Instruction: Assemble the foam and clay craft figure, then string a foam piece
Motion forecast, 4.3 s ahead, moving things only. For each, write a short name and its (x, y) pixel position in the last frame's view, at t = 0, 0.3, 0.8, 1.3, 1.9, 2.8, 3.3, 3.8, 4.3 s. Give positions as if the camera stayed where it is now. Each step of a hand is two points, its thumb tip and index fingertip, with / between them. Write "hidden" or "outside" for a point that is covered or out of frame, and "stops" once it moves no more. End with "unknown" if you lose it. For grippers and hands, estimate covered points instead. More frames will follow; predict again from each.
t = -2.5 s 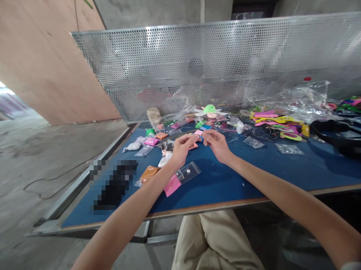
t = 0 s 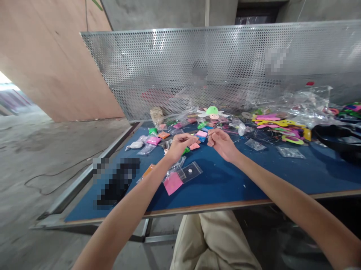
thin clear string: (205, 137) (205, 140) (206, 138) (205, 141) (206, 154) (205, 162) (204, 164) (204, 161) (204, 154)
left hand: (197, 140)/(197, 142) (201, 142)/(201, 144) (202, 139)/(203, 140) (196, 141)/(199, 141) (191, 158)/(198, 158) (179, 147)/(197, 168) (183, 148)/(194, 168) (187, 152)/(200, 166) (191, 149)/(194, 158)
right hand: (214, 136)/(210, 135) (209, 140)/(206, 140) (214, 134)/(211, 136) (213, 134)/(212, 139) (214, 149)/(210, 151) (222, 145)/(212, 161) (219, 139)/(215, 161) (220, 136)/(211, 160) (217, 138)/(217, 156)

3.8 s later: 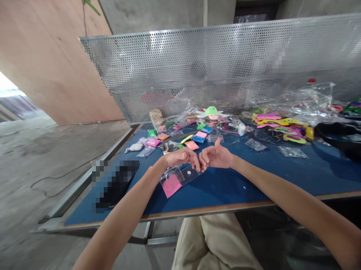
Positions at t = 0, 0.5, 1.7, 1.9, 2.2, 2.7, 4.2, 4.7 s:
thin clear string: (202, 163) (202, 156) (204, 137) (203, 137) (203, 138) (205, 137) (207, 156) (207, 157)
left hand: (184, 154)/(199, 168) (188, 151)/(192, 159) (189, 131)/(197, 141) (190, 131)/(192, 145) (195, 135)/(194, 145) (195, 137)/(197, 145) (197, 148)/(198, 153) (195, 148)/(196, 157)
right hand: (218, 137)/(209, 162) (215, 139)/(215, 157) (213, 133)/(209, 139) (212, 133)/(208, 140) (211, 135)/(208, 144) (213, 133)/(213, 137) (208, 144)/(205, 144) (210, 145)/(206, 146)

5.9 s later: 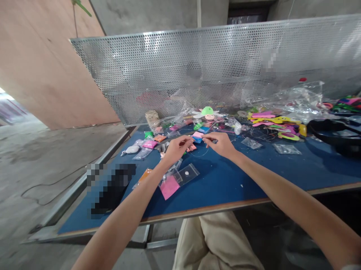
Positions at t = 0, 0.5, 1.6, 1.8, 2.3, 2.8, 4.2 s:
thin clear string: (204, 152) (204, 148) (205, 148) (204, 148) (202, 148) stops
left hand: (193, 141)/(194, 142) (191, 138)/(194, 133) (195, 142)/(201, 137) (193, 141)/(199, 136) (194, 140)/(193, 134) (196, 142)/(197, 138) (199, 146)/(200, 150)
right hand: (205, 140)/(200, 139) (209, 131)/(207, 131) (207, 135)/(206, 135) (205, 137)/(202, 136) (204, 138)/(199, 137) (203, 141)/(198, 140) (202, 145)/(200, 146)

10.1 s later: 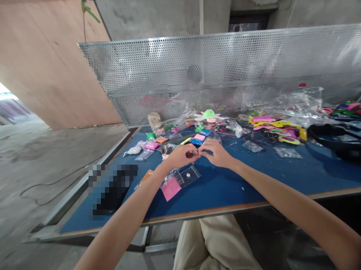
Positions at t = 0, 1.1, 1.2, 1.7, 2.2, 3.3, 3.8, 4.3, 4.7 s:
thin clear string: (200, 154) (199, 151) (199, 151) (200, 150) (199, 147) (202, 146) stops
left hand: (199, 157)/(196, 158) (194, 154)/(195, 155) (196, 154)/(197, 152) (199, 152)/(198, 151) (195, 146)/(196, 143) (198, 144)/(201, 144) (200, 145)/(200, 148) stops
right hand: (200, 153)/(199, 155) (200, 151)/(199, 153) (201, 149)/(201, 152) (201, 148)/(201, 150) (203, 145)/(201, 147) (206, 141)/(202, 140) (205, 141)/(203, 141) (204, 143)/(201, 144) (203, 144)/(201, 145)

